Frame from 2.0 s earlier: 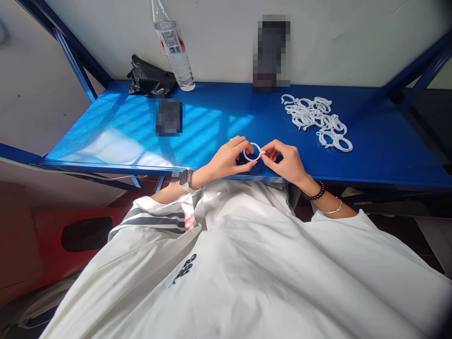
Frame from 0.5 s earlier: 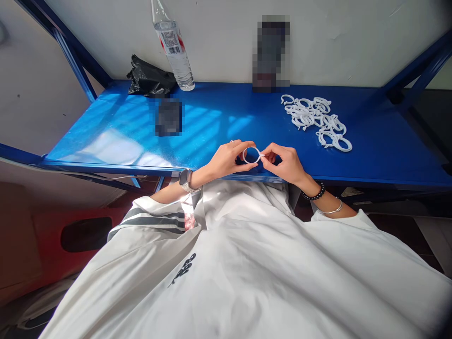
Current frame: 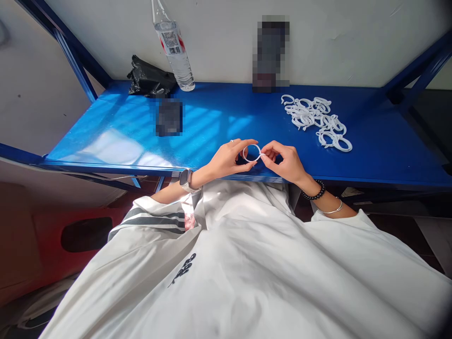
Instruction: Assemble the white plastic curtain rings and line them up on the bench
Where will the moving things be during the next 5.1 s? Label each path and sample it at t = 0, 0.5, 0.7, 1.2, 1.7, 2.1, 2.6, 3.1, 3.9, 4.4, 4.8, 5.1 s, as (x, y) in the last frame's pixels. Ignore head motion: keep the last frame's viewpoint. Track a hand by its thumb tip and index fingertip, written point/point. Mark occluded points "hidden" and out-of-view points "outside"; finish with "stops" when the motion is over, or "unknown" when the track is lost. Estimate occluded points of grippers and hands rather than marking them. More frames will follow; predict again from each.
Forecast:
left hand: (257, 162)/(258, 145) (258, 163)/(255, 149) (257, 164)/(255, 149) (257, 158)/(253, 155) (255, 152)/(239, 162) (254, 150)/(236, 160) (254, 151)/(237, 160) (251, 150)/(251, 147) (252, 158)/(251, 150) (253, 159)/(250, 152) (253, 157)/(251, 158) (256, 158)/(253, 158)
right hand: (259, 156)/(263, 157) (261, 158)/(263, 159) (262, 156)/(264, 159) (261, 154)/(265, 159) (261, 159)/(261, 162) (258, 162)/(258, 159) (257, 163)/(257, 161) (257, 159)/(254, 158) (256, 160)/(253, 159) (258, 159)/(254, 160) stops

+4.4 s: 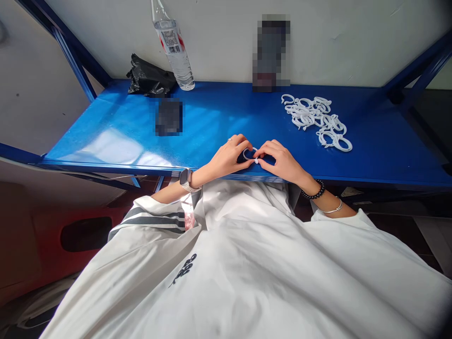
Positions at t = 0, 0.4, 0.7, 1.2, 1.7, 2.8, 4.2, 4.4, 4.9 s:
left hand: (253, 159)/(251, 151) (253, 157)/(251, 158) (256, 158)/(253, 158) (257, 160)/(253, 164) stops
right hand: (258, 159)/(255, 160) (257, 156)/(257, 160) (258, 157)/(256, 161) (258, 161)/(257, 165) (257, 163)/(257, 167) (258, 160)/(256, 164) (260, 162)/(253, 161) (260, 161)/(254, 147) (258, 161)/(250, 145)

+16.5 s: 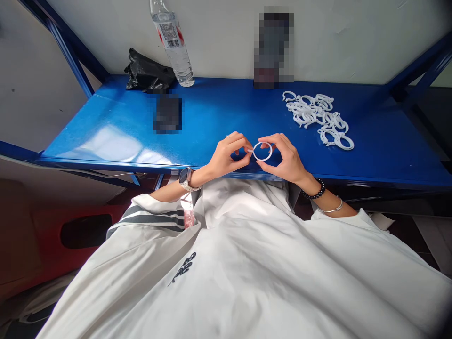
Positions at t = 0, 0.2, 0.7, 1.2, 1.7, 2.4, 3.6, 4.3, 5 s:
white plastic curtain ring: (263, 151) (261, 150) (261, 146) (260, 142) (260, 145) (260, 151) (255, 152) stops
left hand: (253, 153)/(250, 153) (253, 153)/(249, 153) (254, 151)/(249, 152) (254, 152)/(249, 152) (258, 161)/(257, 139) (261, 168)/(265, 142) (261, 170)/(258, 143) stops
right hand: (257, 159)/(255, 142) (256, 159)/(255, 142) (260, 156)/(256, 139) (263, 152)/(258, 152) (264, 152)/(261, 155) (267, 151)/(265, 160) (263, 153)/(257, 145) (259, 157)/(258, 155) (258, 157)/(259, 158)

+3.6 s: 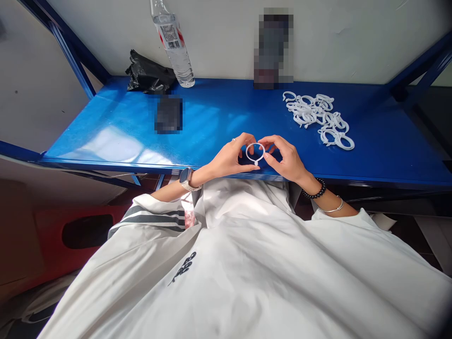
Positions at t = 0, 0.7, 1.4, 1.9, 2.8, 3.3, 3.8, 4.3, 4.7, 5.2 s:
left hand: (261, 170)/(258, 143) (261, 169)/(256, 141) (261, 167)/(257, 140) (261, 166)/(262, 143) (262, 167)/(262, 141) (261, 165)/(261, 141) (252, 152)/(260, 141) (252, 151)/(257, 147) (254, 155)/(255, 154) (253, 145)/(254, 140)
right hand: (263, 153)/(257, 145) (259, 157)/(259, 155) (259, 157)/(260, 158) (258, 158)/(261, 159) (258, 156)/(261, 159) (259, 151)/(259, 151) stops

